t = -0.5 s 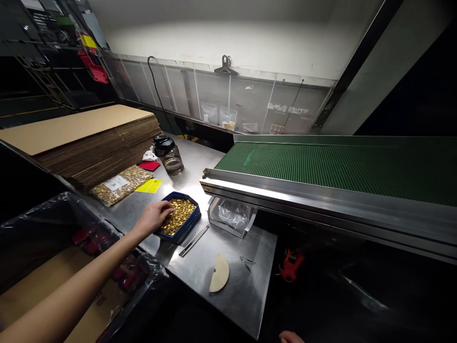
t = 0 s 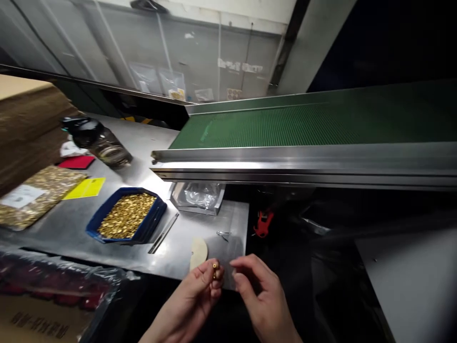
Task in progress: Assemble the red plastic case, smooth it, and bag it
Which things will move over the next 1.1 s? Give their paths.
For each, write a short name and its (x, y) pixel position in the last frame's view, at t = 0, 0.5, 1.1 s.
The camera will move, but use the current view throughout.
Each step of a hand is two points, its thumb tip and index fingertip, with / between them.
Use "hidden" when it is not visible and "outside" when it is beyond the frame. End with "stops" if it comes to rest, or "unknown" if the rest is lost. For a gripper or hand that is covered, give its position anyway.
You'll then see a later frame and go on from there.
left hand: (216, 267)/(219, 266) (244, 279)/(238, 274) (246, 276)/(238, 278)
right hand: (237, 277)/(230, 269) (249, 276)/(244, 274) (250, 280)/(243, 282)

